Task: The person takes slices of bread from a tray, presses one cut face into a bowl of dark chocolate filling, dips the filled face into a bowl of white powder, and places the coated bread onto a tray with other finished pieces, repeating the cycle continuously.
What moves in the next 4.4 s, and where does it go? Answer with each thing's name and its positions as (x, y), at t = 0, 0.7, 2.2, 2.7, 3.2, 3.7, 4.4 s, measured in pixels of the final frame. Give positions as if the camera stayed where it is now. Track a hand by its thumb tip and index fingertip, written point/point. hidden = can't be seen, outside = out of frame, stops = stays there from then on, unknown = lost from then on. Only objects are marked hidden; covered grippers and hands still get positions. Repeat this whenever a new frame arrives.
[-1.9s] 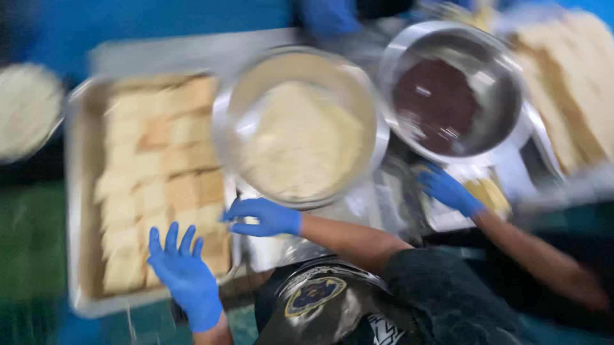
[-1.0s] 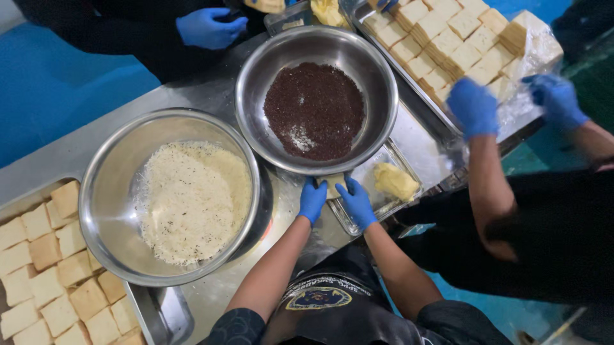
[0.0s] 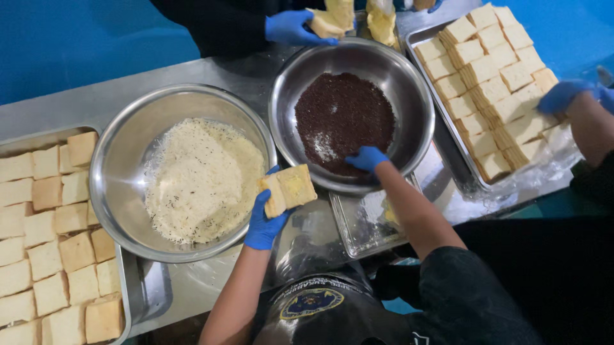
white bread sandwich: (288, 190) (315, 147) (328, 124) (315, 127) (169, 168) (164, 183) (195, 173)
left hand: (266, 192)/(276, 170) (300, 144)/(300, 132) (314, 111)/(320, 108) (295, 117)/(306, 111) (146, 174)/(148, 155) (139, 189)/(145, 170) (170, 170)/(180, 159)
right hand: (340, 159)/(350, 156) (345, 137)/(341, 136) (334, 114)/(331, 111) (354, 110)/(351, 101) (228, 186)/(217, 164) (228, 170)/(222, 161) (185, 160)/(178, 158)

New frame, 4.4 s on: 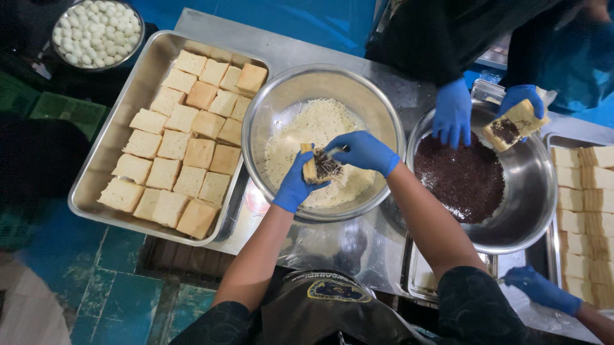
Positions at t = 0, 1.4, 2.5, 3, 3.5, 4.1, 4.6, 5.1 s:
white bread sandwich: (321, 167) (311, 167) (115, 197) hidden hidden hidden hidden hidden
white bread sandwich: hidden hidden hidden (495, 319) (495, 319) (495, 319) (495, 319) (419, 307)
left hand: (308, 154)/(313, 147) (313, 151)/(300, 141) (65, 241)/(65, 224) (243, 164)/(265, 150) (397, 251)/(409, 253) (387, 244)/(396, 258) (399, 251)/(406, 266) (413, 287)/(423, 284)
right hand: (335, 157)/(327, 150) (335, 162)/(329, 152) (145, 194)/(127, 191) (353, 243)/(357, 239) (420, 302)/(419, 298) (425, 313)/(432, 307) outside/(431, 342) (422, 329)/(447, 292)

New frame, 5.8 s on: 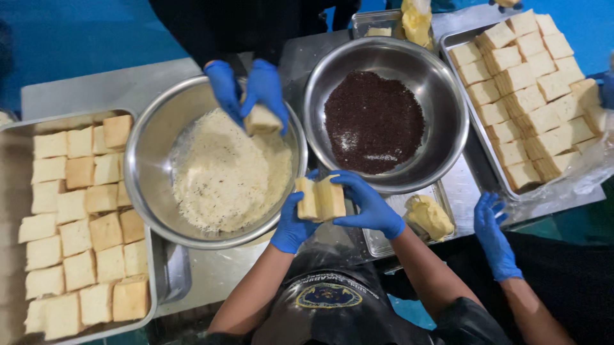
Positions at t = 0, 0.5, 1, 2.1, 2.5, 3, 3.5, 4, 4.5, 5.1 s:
white bread sandwich: (320, 198) (313, 181) (335, 157) (349, 148) (348, 148) (341, 152) (180, 225) (171, 233) (184, 220) (199, 198)
left hand: (300, 194)/(315, 175) (286, 184)/(301, 160) (316, 156)/(319, 137) (336, 135)/(340, 128) (334, 135)/(339, 128) (321, 142)/(328, 133) (162, 236)/(162, 212) (154, 243)/(156, 216) (167, 225)/(166, 202) (182, 197)/(181, 187)
right hand: (335, 222)/(332, 180) (354, 138)/(357, 121) (367, 164)/(362, 161) (367, 138)/(360, 137) (358, 139)/(353, 135) (369, 128)/(364, 123) (241, 189)/(229, 167) (230, 173)/(225, 156) (235, 168)/(233, 157) (223, 154)/(218, 147)

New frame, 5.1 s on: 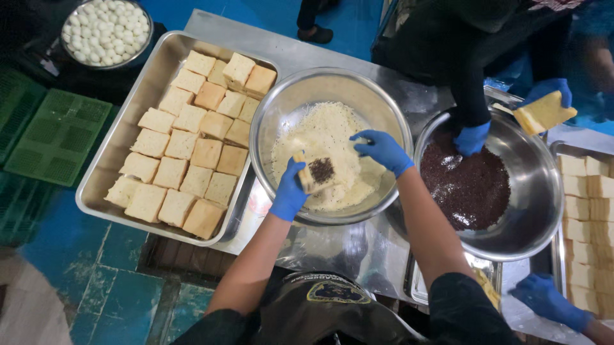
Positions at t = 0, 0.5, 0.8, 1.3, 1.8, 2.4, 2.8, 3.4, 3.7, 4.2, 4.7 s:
white bread sandwich: (317, 172) (329, 164) (331, 164) (329, 165) (330, 163) (314, 166) (266, 158) (119, 161) (124, 180) (113, 181) hidden
left hand: (302, 164)/(302, 156) (317, 148)/(321, 145) (316, 149)/(323, 147) (313, 148)/(320, 145) (314, 145)/(319, 143) (297, 156)/(298, 142) (256, 158)/(241, 148) (75, 252)/(70, 243) (71, 241)/(67, 232) (104, 187)/(94, 183) (170, 147)/(164, 140)
right hand: (356, 147)/(352, 139) (345, 149)/(342, 143) (337, 149)/(333, 142) (334, 158)/(327, 155) (336, 153)/(332, 148) (348, 150)/(347, 138) (271, 166)/(270, 143) (116, 155)/(119, 154) (118, 174)/(132, 163) (126, 173)/(136, 165) (289, 213)/(290, 208)

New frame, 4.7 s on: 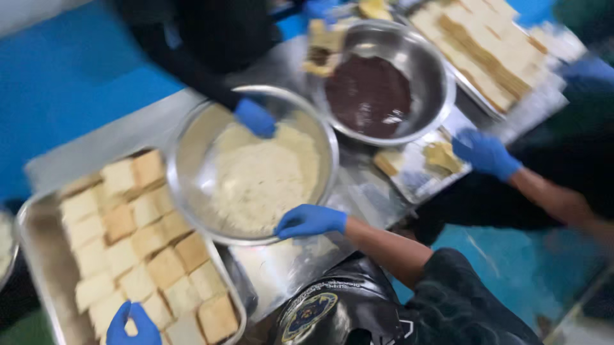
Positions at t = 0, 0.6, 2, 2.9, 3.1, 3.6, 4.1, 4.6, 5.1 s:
white bread sandwich: (388, 162) (400, 156) (382, 134) (387, 103) (387, 103) (386, 103) (386, 102) (389, 102) (331, 142)
left hand: (136, 290)/(125, 289) (378, 167)/(376, 165) (347, 150)/(349, 137) (370, 94)/(374, 99) (371, 94)/(375, 98) (368, 93)/(374, 97) (368, 92)/(372, 94) (368, 92)/(374, 93) (302, 145)/(309, 134)
right hand: (283, 237)/(279, 232) (386, 168)/(393, 150) (389, 144)/(378, 139) (393, 93)/(386, 94) (390, 95)/(384, 96) (387, 95)/(381, 97) (382, 97)/(376, 98) (379, 93)/(373, 92) (365, 120)/(359, 110)

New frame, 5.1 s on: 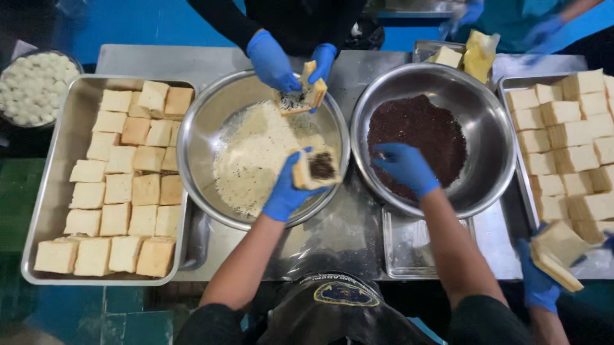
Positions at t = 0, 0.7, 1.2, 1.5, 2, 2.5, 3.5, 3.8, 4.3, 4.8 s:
white bread sandwich: (317, 168) (237, 177) (242, 175) (253, 172) (265, 164) (260, 164) (258, 164) (265, 167) (241, 154) (166, 206)
left hand: (297, 154)/(313, 148) (212, 169)/(229, 156) (219, 166)/(235, 154) (237, 166)/(246, 153) (246, 149)/(258, 144) (241, 147)/(256, 144) (234, 152)/(249, 145) (249, 153)/(249, 144) (204, 161)/(209, 152) (37, 280)/(31, 265)
right hand: (379, 164)/(380, 151) (289, 176)/(288, 159) (288, 173)/(283, 161) (290, 151)/(289, 142) (274, 148)/(268, 142) (264, 158)/(259, 150) (279, 138)/(275, 125) (281, 155)/(273, 158) (242, 151)/(241, 145) (159, 210)/(156, 206)

